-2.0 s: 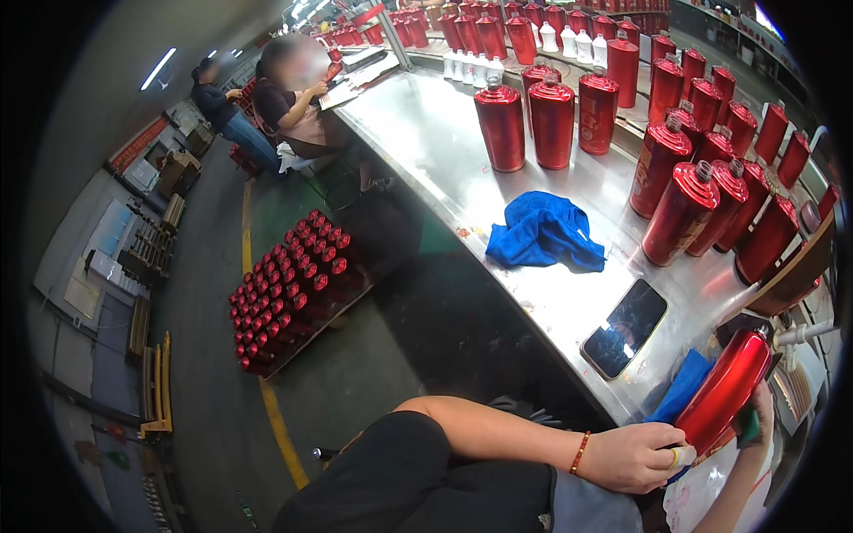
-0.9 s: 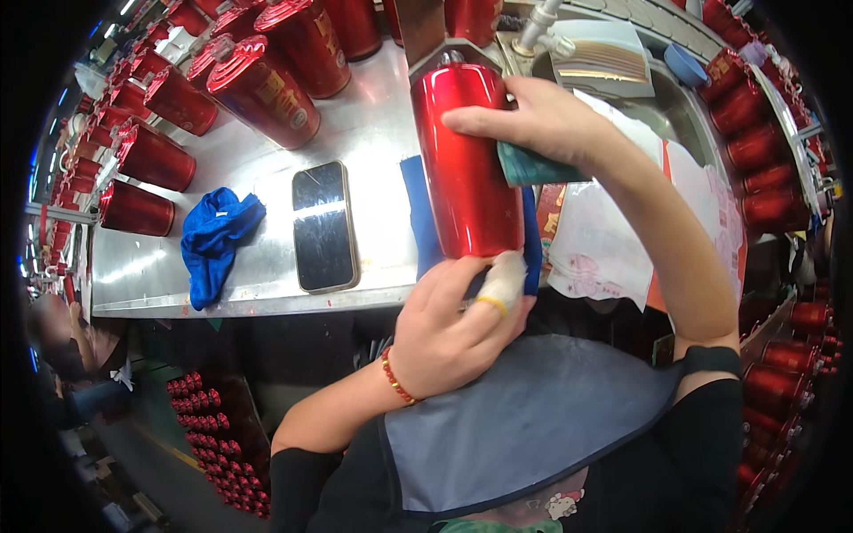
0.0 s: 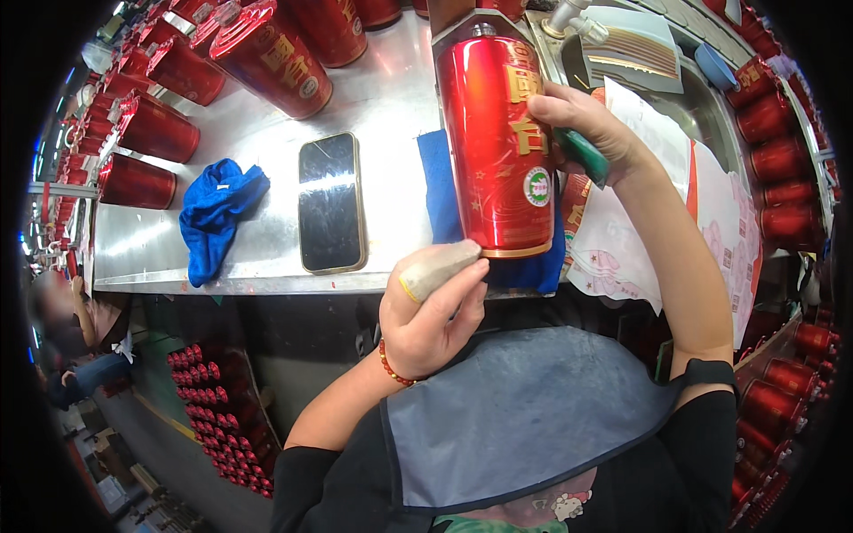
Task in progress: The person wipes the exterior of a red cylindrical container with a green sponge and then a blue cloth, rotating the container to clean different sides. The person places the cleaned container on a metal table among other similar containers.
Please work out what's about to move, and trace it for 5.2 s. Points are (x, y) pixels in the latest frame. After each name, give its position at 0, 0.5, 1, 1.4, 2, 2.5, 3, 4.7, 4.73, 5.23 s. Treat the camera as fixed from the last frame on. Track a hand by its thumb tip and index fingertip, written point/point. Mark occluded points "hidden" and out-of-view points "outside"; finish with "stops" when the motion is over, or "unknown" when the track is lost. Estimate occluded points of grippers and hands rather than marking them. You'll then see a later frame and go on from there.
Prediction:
shiny red bottle with gold lettering: (498, 144) (498, 140) (497, 143) (498, 143) (499, 141) (496, 144) (498, 140) (496, 146) (496, 145) (483, 130)
flat green squeegee: (582, 155) (574, 148) (567, 162) (577, 146) (573, 161) (602, 166) (578, 163) (599, 164) (596, 163) (577, 175)
left hand: (476, 282)/(483, 259) (482, 280)/(502, 269) (488, 294)/(515, 276) (476, 293)/(494, 268) (495, 293)/(520, 273) (495, 248)/(461, 185) (491, 286)/(517, 274) (496, 267)/(468, 221) (492, 276)/(478, 240) (505, 264)/(525, 217)
right hand: (518, 99)/(502, 99) (498, 103)/(494, 94) (480, 109)/(491, 95) (513, 98)/(494, 106) (489, 110)/(495, 97) (548, 112)/(520, 103) (510, 113)/(495, 90) (542, 102)/(520, 101) (539, 101)/(515, 104) (507, 98)/(497, 105)

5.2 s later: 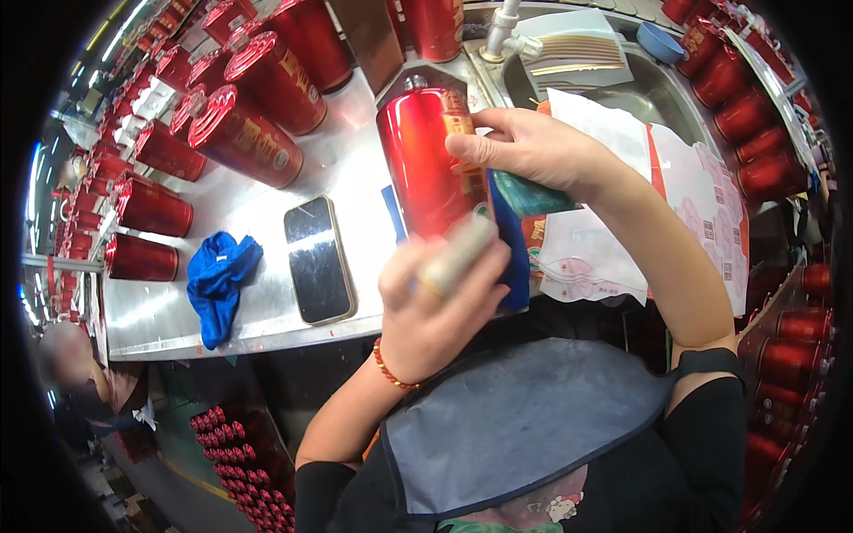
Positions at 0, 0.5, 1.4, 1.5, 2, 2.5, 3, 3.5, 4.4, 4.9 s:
shiny red bottle with gold lettering: (436, 173) (426, 175) (438, 188) (432, 189) (428, 195) (418, 201) (426, 196) (429, 196) (441, 198) (456, 185)
flat green squeegee: (530, 195) (520, 151) (747, 229) (739, 235) (736, 196) (742, 192) (739, 197) (737, 193) (674, 110) (693, 175)
thin decal with square gold emblem: hidden hidden (725, 180) (725, 180) (711, 179) (710, 178) (711, 178) (713, 175) (634, 99) (513, 97)
left hand: (482, 290)/(486, 245) (406, 274)/(377, 212) (450, 284)/(393, 201) (448, 282)/(388, 202) (450, 287)/(380, 211) (443, 289)/(372, 214) (447, 288)/(377, 211) (449, 288)/(382, 209) (484, 287)/(387, 188) (502, 277)/(402, 168)
right hand: (446, 143)/(449, 145) (466, 85)/(457, 129) (734, 186)/(730, 183) (727, 197)/(724, 191) (714, 177)/(709, 160) (718, 179)/(721, 172) (717, 175)/(721, 171) (722, 168)/(722, 166) (655, 87)/(650, 82) (637, 120)/(602, 105)

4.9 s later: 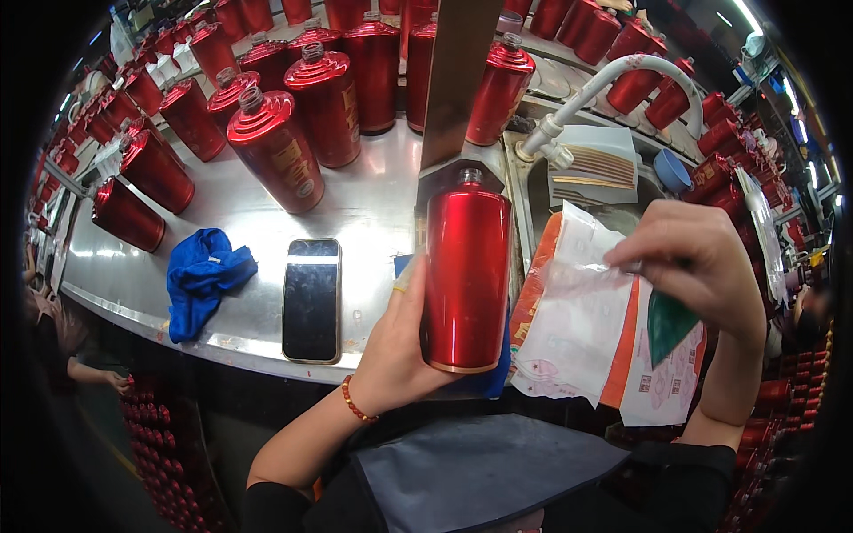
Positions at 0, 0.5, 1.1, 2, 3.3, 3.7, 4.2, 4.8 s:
flat green squeegee: (669, 324) (569, 358) (571, 325) (537, 350) (535, 356) (534, 354) (535, 353) (532, 380)
thin decal with square gold emblem: (581, 277) (451, 306) (478, 269) (477, 279) stops
left hand: (482, 364)/(425, 246) (477, 366)/(431, 254) (479, 302)/(438, 233) (466, 280)/(453, 229) stops
right hand: (639, 269)/(618, 253) (513, 306)/(487, 295) (521, 268)/(522, 219) (498, 304)/(493, 250) (496, 307)/(490, 251) (496, 306)/(490, 251) (496, 306)/(491, 250) (489, 339)/(499, 257)

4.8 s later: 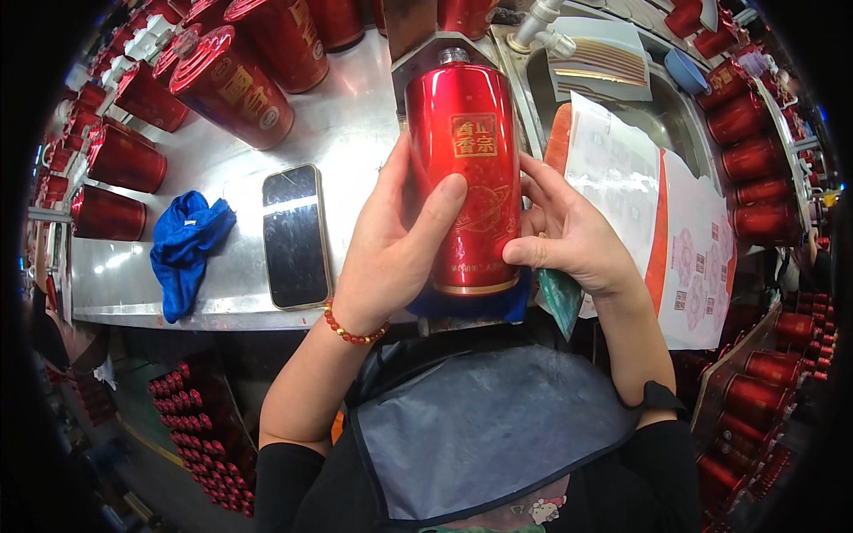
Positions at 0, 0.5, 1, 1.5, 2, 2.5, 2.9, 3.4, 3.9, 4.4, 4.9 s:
shiny red bottle with gold lettering: (467, 177) (467, 174) (469, 175) (470, 173) (468, 173) (486, 169) (423, 128) (449, 158) (466, 178) (469, 178) (461, 181)
flat green squeegee: (560, 298) (588, 218) (568, 202) (560, 208) (529, 296) (575, 230) (535, 224) (477, 217) (486, 212) (519, 193) (509, 142)
thin decal with square gold emblem: (477, 179) (478, 175) (485, 172) (485, 169) (475, 173) (482, 171) (414, 132) (470, 158) (505, 174) (503, 172) (476, 187)
left hand: (461, 179)/(436, 125) (463, 176)/(435, 125) (467, 172)/(438, 128) (464, 170)/(444, 131) (460, 172)/(443, 124) (440, 185)/(438, 130) (417, 235)/(383, 149) (466, 261)/(403, 143) (490, 278)/(410, 148) (489, 287)/(412, 150) (479, 295)/(418, 153)
right hand: (502, 250)/(504, 155) (567, 135)/(526, 158) (570, 215)/(561, 183) (574, 240)/(557, 211) (551, 296)/(540, 276) (553, 255)/(553, 228) (440, 252)/(447, 247) (477, 267)/(470, 248) (511, 263)/(480, 228) (538, 166)/(527, 137) (539, 129)/(532, 103)

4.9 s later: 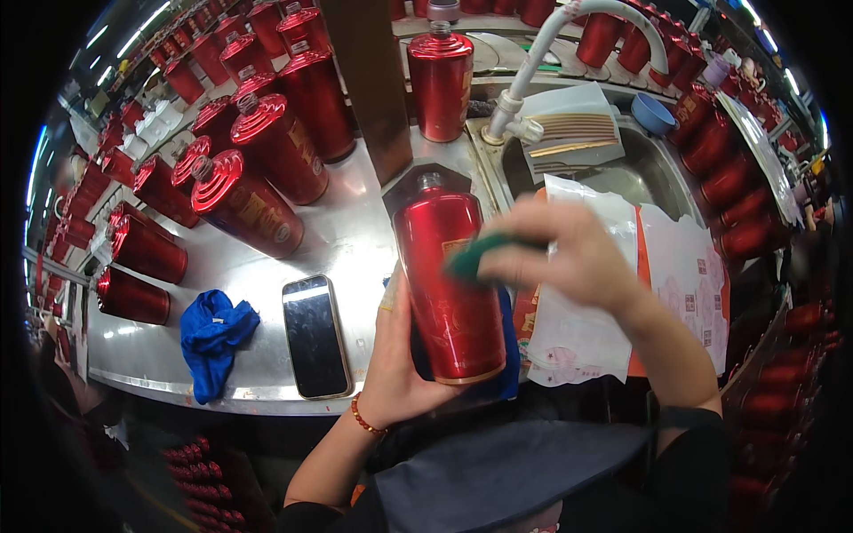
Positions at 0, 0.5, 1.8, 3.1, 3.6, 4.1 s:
shiny red bottle with gold lettering: (450, 284) (449, 284) (483, 250) (469, 263) (480, 261) (466, 275)
flat green squeegee: (482, 253) (513, 248) (507, 296) (470, 348) (475, 255) (471, 314)
thin decal with square gold emblem: (464, 288) (449, 287) (496, 234) hidden hidden hidden
left hand: (477, 377)/(411, 265) (461, 380)/(419, 277) (508, 330)/(443, 234) (513, 332)/(426, 237) (514, 333)/(427, 234) (502, 349)/(422, 247)
right hand: (507, 236)/(498, 214) (524, 251)/(519, 226) (493, 294)/(465, 284) (462, 332)/(433, 330) (467, 260)/(438, 247) (471, 312)/(437, 313)

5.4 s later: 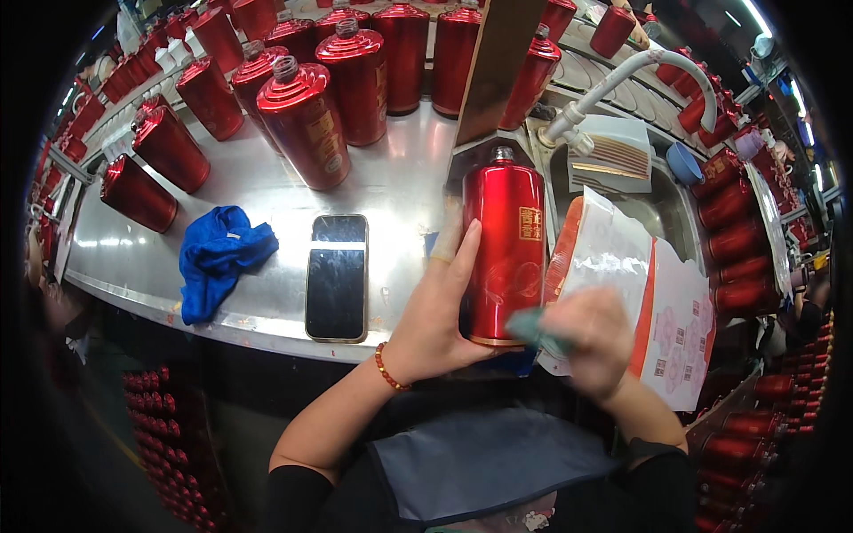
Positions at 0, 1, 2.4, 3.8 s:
flat green squeegee: (533, 329) (605, 220) hidden hidden
left hand: (512, 341)/(478, 215) (500, 339)/(467, 214) (584, 505)/(649, 398) (545, 310)/(568, 280)
right hand: (550, 331)/(541, 316) (599, 217)/(601, 206) unknown

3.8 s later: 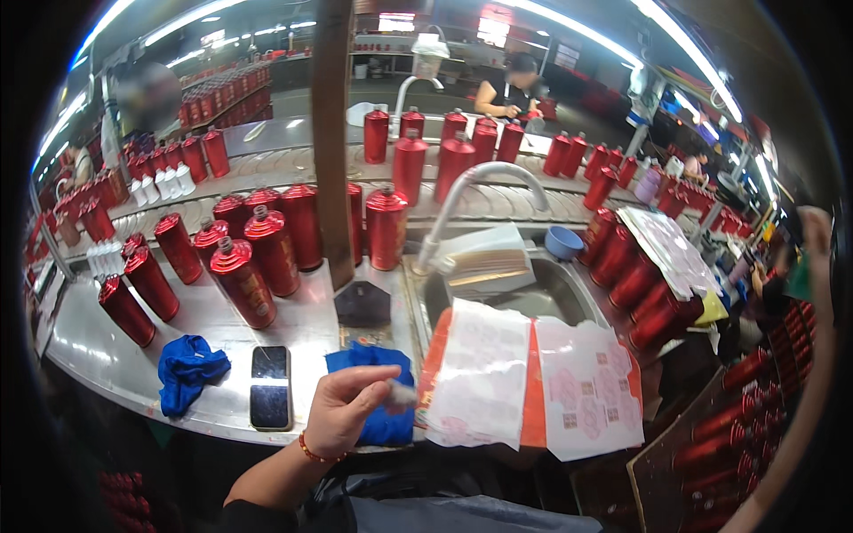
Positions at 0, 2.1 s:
flat green squeegee: (800, 277) (458, 260)
left hand: (382, 389)/(397, 367) (325, 427)/(306, 401)
right hand: (807, 228)/(807, 226) (419, 228)/(428, 221)

